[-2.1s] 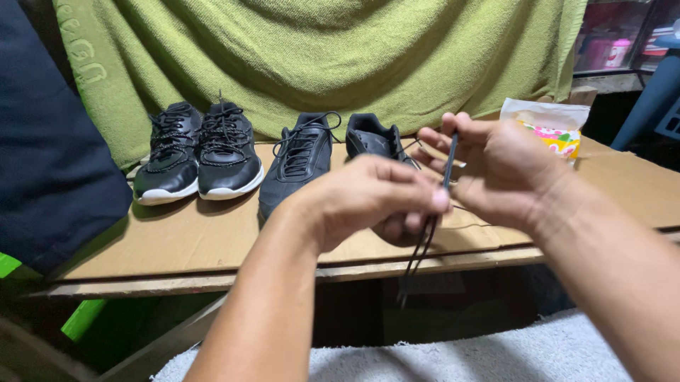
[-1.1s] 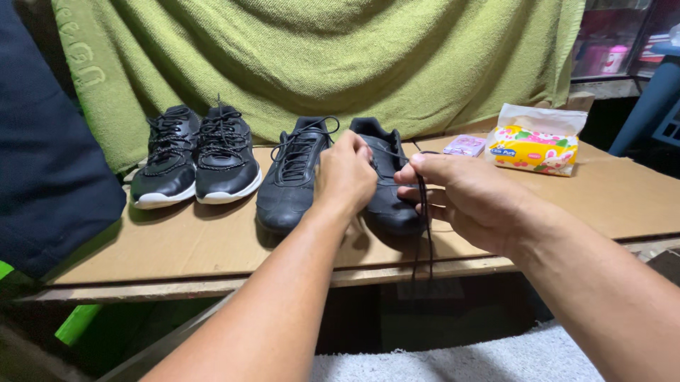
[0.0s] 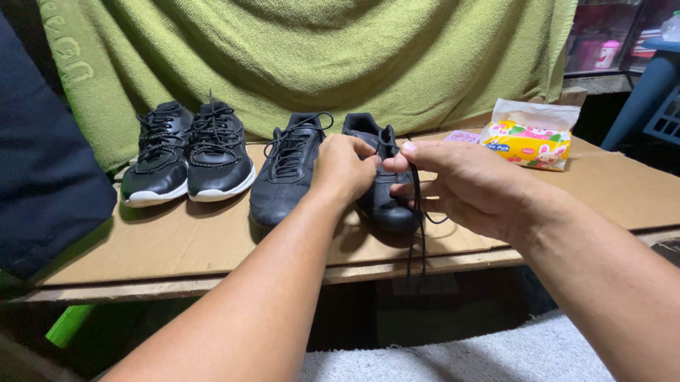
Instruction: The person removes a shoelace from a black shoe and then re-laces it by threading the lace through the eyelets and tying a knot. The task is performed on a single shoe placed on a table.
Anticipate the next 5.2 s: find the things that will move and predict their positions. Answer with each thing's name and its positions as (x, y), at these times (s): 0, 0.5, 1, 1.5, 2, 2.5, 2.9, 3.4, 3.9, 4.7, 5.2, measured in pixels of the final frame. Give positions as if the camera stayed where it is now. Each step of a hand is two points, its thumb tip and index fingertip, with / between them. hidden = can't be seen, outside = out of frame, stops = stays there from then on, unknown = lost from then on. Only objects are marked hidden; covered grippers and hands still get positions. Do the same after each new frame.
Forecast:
black shoelace: (415, 183) (416, 180) (423, 174) (430, 186) (413, 176) (411, 176) (411, 176) (413, 168) (429, 168) (410, 178) (411, 180)
left hand: (380, 159)/(370, 150) (352, 136)/(340, 133) (423, 143)/(433, 146) (436, 245)/(424, 253) (380, 160)/(375, 154) (355, 132)/(349, 137) (372, 152)/(361, 141) (373, 145)/(369, 153) (438, 181)/(435, 189) (373, 155)/(367, 152) (364, 154)/(353, 147)
right hand: (403, 148)/(386, 161) (408, 146)/(395, 160) (423, 117)/(407, 136) (414, 125)/(402, 138) (402, 146)/(392, 160) (405, 143)/(391, 158) (402, 144)/(388, 159) (411, 129)/(398, 147) (418, 118)/(396, 134) (403, 150)/(384, 158) (406, 147)/(391, 162)

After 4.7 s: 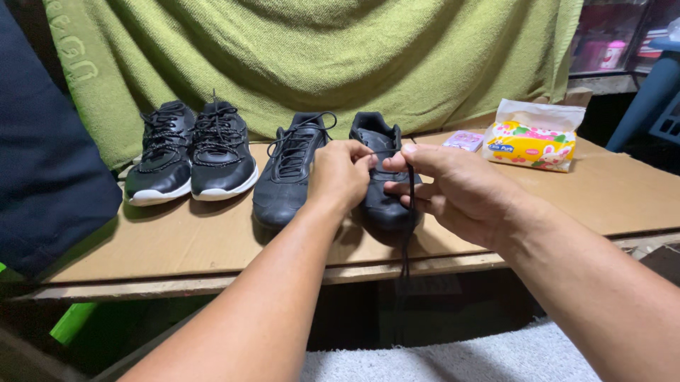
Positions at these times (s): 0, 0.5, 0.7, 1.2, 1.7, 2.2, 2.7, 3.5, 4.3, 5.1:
black shoelace: (411, 180) (412, 182) (412, 185) (411, 185) (413, 190) (402, 192) (405, 192) (408, 192) (404, 190) (407, 180)
left hand: (375, 157)/(369, 154) (366, 156)/(355, 149) (382, 175)/(387, 181) (390, 149)/(404, 161) (398, 151)/(404, 160) (403, 153)/(403, 159) (413, 161)/(406, 163) (415, 158)/(420, 167) (374, 161)/(372, 156) (370, 135)/(368, 133)
right hand: (405, 152)/(386, 160) (408, 149)/(393, 164) (405, 151)/(396, 161) (405, 152)/(393, 163) (403, 169)/(396, 180) (408, 156)/(394, 144) (405, 155)/(404, 152) (410, 152)/(407, 163) (398, 160)/(390, 168) (423, 147)/(419, 155)

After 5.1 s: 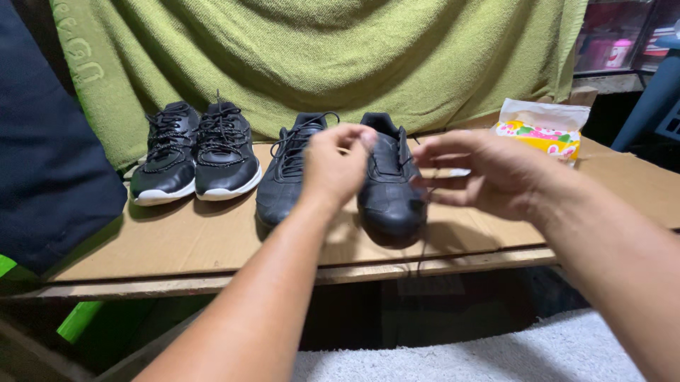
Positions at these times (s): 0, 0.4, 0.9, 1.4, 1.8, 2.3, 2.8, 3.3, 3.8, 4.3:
black shoelace: (409, 178) (407, 168) (407, 162) (361, 100) (401, 85) (405, 196) (418, 186) (408, 182) (410, 176) (418, 181)
left hand: (372, 134)/(370, 132) (307, 67)/(315, 68) (328, 86)/(334, 95) (322, 95)/(330, 103) (312, 116)/(318, 131) (405, 158)/(400, 158) (413, 157)/(407, 155) (390, 142)/(386, 143) (391, 159)/(382, 160) (407, 169)/(381, 158)
right hand: (424, 145)/(421, 154) (557, 47)/(544, 56) (467, 116)/(473, 113) (409, 99)/(397, 125) (565, 24)/(569, 62) (439, 112)/(452, 138) (410, 127)/(401, 168) (424, 121)/(408, 164) (409, 169)/(404, 157) (413, 173)/(410, 170)

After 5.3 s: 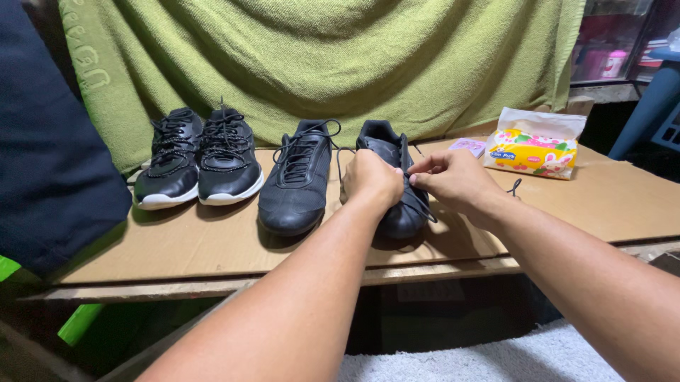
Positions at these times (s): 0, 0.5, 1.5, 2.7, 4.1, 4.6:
all-black leather shoe: (393, 181) (392, 181) (391, 183) (411, 182) (381, 211) (383, 209)
black shoelace: (410, 188) (411, 188) (407, 184) (424, 180) (429, 186) (418, 192)
left hand: (401, 173)/(393, 175) (405, 180)/(383, 163) (394, 143)/(386, 143) (378, 165)/(388, 154) (361, 180)/(359, 176) (369, 179)/(368, 165)
right hand: (412, 180)/(409, 179) (411, 179)/(407, 179) (410, 175)/(407, 177) (451, 126)/(445, 134) (550, 109)/(527, 108) (418, 181)/(407, 169)

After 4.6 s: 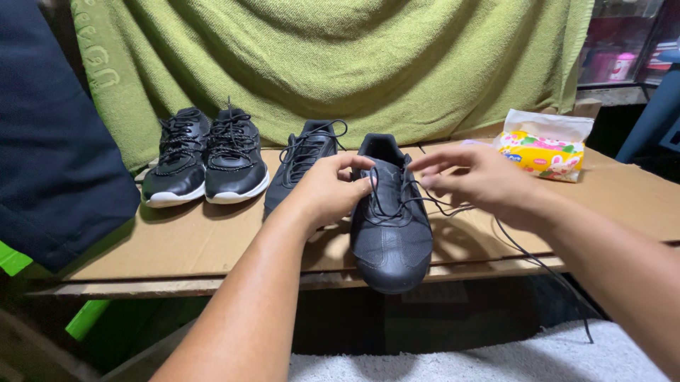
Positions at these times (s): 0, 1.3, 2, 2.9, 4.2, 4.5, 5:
black shoelace: (425, 196) (441, 193) (431, 205) (431, 202) (438, 204) (443, 195) (446, 164)
left hand: (377, 183)/(375, 169) (370, 189)/(372, 171) (381, 197)/(375, 167) (382, 198)/(375, 167) (400, 200)/(398, 179) (416, 201)/(405, 197) (417, 159)/(412, 156)
right hand: (425, 185)/(415, 173) (499, 163)/(499, 163) (423, 188)/(398, 154) (410, 172)/(411, 168) (441, 201)/(430, 191) (444, 187)/(439, 201) (448, 153)/(457, 179)

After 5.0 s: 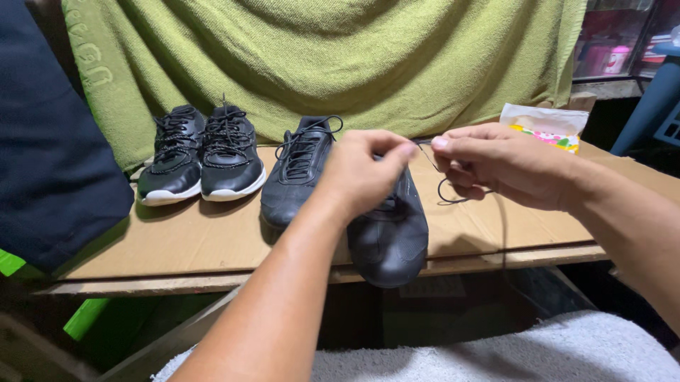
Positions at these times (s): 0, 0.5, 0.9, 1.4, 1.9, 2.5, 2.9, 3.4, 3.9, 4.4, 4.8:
black shoelace: (440, 154) (440, 150) (430, 153) (435, 164) (430, 133) (489, 209) (473, 215) (450, 197) (380, 202) (374, 204) (369, 203)
left hand: (411, 149)/(405, 147) (398, 146)/(393, 119) (367, 153)/(362, 158) (413, 163)/(417, 160) (374, 154)/(364, 158) (396, 173)/(416, 187) (384, 177)/(374, 167) (386, 199)/(384, 210) (366, 173)/(347, 187) (360, 172)/(346, 189) (358, 170)/(346, 185)
right hand: (442, 143)/(451, 169) (443, 138)/(446, 159) (434, 148)/(438, 173) (428, 155)/(427, 181) (507, 101)/(505, 105) (472, 105)/(453, 113) (434, 139)/(445, 145) (428, 152)/(427, 156) (382, 196)/(389, 197) (377, 196)/(384, 199) (371, 197)/(376, 198)

